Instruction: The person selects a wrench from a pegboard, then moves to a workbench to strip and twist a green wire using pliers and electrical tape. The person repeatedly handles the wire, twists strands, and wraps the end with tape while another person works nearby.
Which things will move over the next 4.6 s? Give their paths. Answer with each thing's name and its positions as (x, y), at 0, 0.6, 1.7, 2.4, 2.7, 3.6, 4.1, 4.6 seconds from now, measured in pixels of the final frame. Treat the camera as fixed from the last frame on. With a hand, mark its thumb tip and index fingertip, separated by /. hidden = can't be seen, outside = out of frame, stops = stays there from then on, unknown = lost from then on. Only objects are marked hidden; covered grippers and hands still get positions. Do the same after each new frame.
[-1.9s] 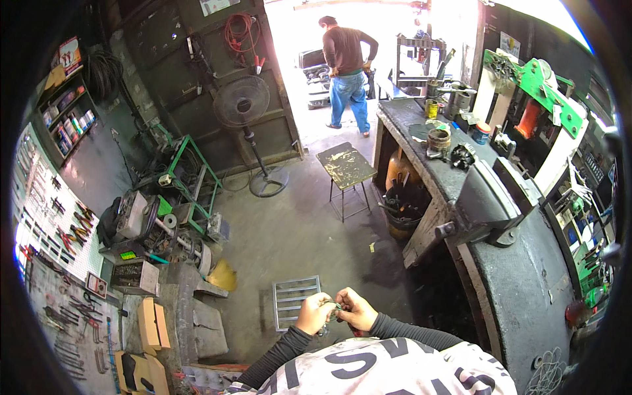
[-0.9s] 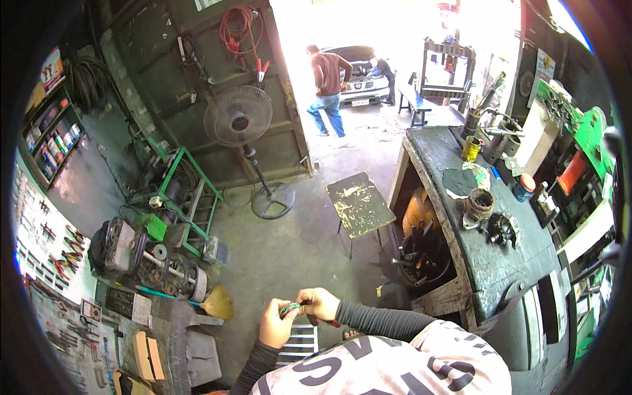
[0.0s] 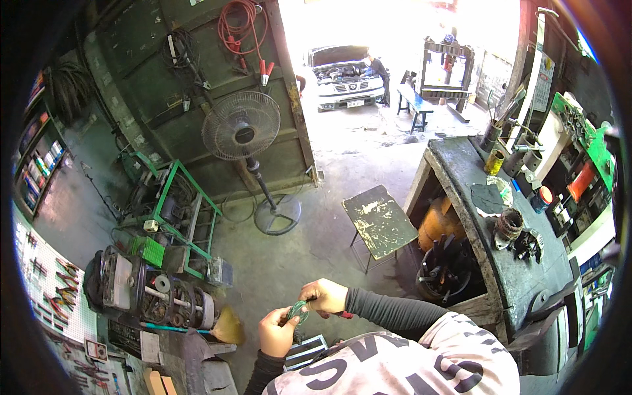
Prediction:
coiled green wire with red clamp: (299, 312) (275, 243) (165, 208) (128, 248) (121, 254) (111, 302) (115, 338) (122, 352)
left hand: (297, 317)/(293, 310) (270, 245)/(268, 243) (156, 205)/(155, 205) (120, 247)/(119, 246) (113, 253)/(112, 252) (104, 304)/(103, 304) (109, 343)/(104, 340) (114, 354)/(111, 350)
right hand: (305, 310)/(305, 308) (294, 266)/(287, 246) (193, 227)/(182, 198) (154, 257)/(143, 257) (138, 258)/(135, 253) (126, 293)/(123, 290) (123, 326)/(121, 320) (130, 339)/(124, 340)

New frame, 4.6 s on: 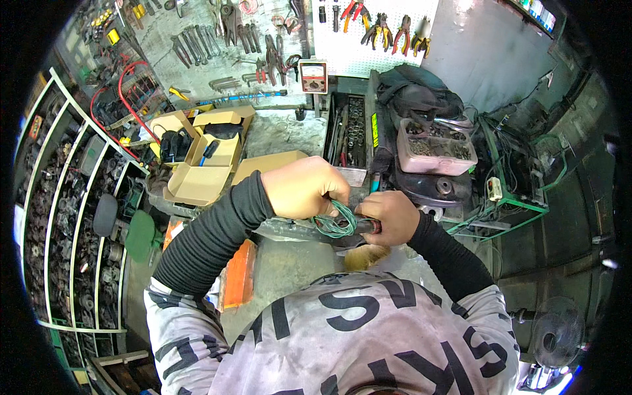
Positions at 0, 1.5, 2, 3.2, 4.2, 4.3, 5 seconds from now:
coiled green wire with red clamp: (340, 222) (338, 135) (281, 113) (278, 16) outside outside outside
left hand: (333, 216)/(340, 207) (321, 135)/(344, 123) (275, 119)/(294, 107) (244, 137)/(249, 138) (253, 177)/(256, 177) (255, 179)/(258, 179) (255, 171)/(256, 171)
right hand: (368, 233)/(362, 215) (338, 155)/(342, 150) (279, 131)/(283, 132) (303, 7)/(279, 21) outside outside (276, 24)/(274, 14)

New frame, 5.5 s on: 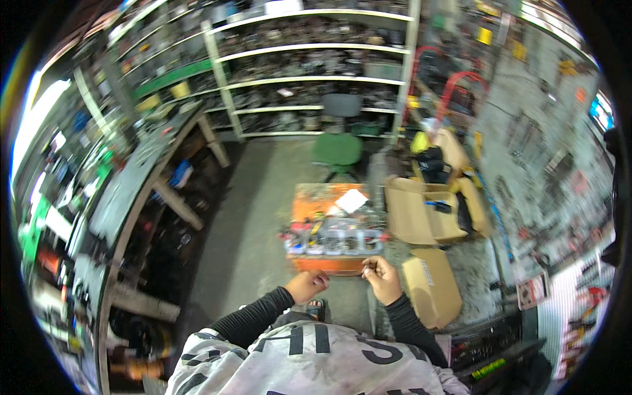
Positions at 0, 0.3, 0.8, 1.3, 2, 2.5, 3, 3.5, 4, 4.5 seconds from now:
long pale wire with red clamp: hidden (149, 147) (149, 147) (149, 147) (147, 147) (144, 133) (129, 151) (124, 159) (127, 163) (130, 145)
left hand: (324, 289)/(325, 284) (226, 299)/(224, 295) (187, 248)/(188, 248) (164, 204)/(164, 205) (158, 147)/(150, 154) (141, 139)/(138, 138) (112, 146)/(112, 148) (108, 167)/(108, 171) (117, 176)/(117, 180) (120, 144)/(118, 143)
right hand: (366, 269)/(365, 264) (266, 234)/(264, 231) (201, 185)/(200, 184) (186, 134)/(185, 133) (168, 138)/(166, 132) (157, 123)/(155, 125) (171, 137)/(167, 139) (168, 123)/(164, 123) (139, 142)/(139, 144) (135, 133)/(135, 135)

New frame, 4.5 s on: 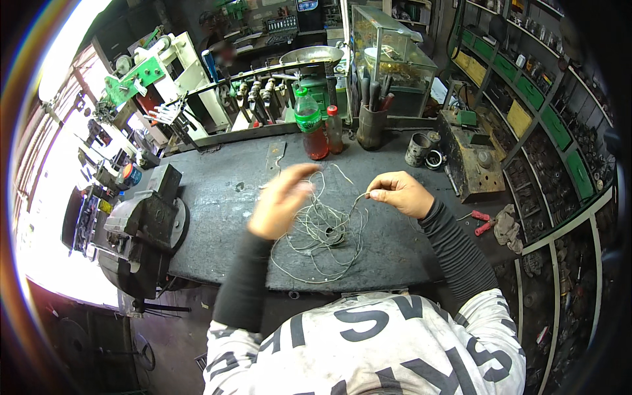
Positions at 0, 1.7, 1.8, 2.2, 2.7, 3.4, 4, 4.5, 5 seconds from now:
long pale wire with red clamp: (321, 225) (300, 226) (301, 225) (308, 218) (311, 227) (314, 223) (320, 228) (315, 239) (316, 228)
left hand: (300, 187)/(304, 167) (301, 188)/(305, 182) (300, 187)/(304, 179) (308, 183)/(311, 182) (319, 195)/(317, 194) (315, 197)/(313, 198) (316, 197)/(315, 193) (314, 199)/(312, 200) (318, 199)/(321, 197)
right hand: (372, 193)/(368, 195) (313, 166)/(320, 164) (315, 163)/(323, 162) (346, 151)/(343, 152) (332, 201)/(318, 213) (333, 176)/(337, 173) (334, 187)/(327, 189) (334, 221)/(339, 217) (332, 192)/(325, 199)

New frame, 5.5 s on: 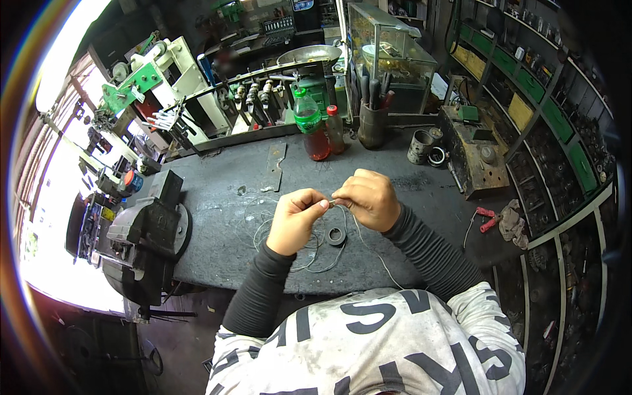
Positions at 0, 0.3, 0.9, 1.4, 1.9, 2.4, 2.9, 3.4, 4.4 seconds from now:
long pale wire with red clamp: (321, 235) (305, 224) (285, 231) (249, 238) (273, 238) (287, 220) (327, 159) (385, 202) (397, 220)
left hand: (328, 202)/(329, 207) (288, 183)/(286, 183) (172, 161)/(166, 165) (175, 164)/(170, 177) (277, 179)/(275, 189) (284, 206)/(276, 214) (270, 188)/(262, 181) (197, 198)/(199, 197) (339, 232)/(346, 237)
right hand: (339, 201)/(340, 195) (354, 193)/(351, 194) (522, 107)/(518, 107) (511, 170)/(511, 170) (325, 182)/(315, 160) (347, 150)/(347, 150) (455, 110)/(455, 111) (489, 158)/(486, 159) (482, 154)/(479, 161)

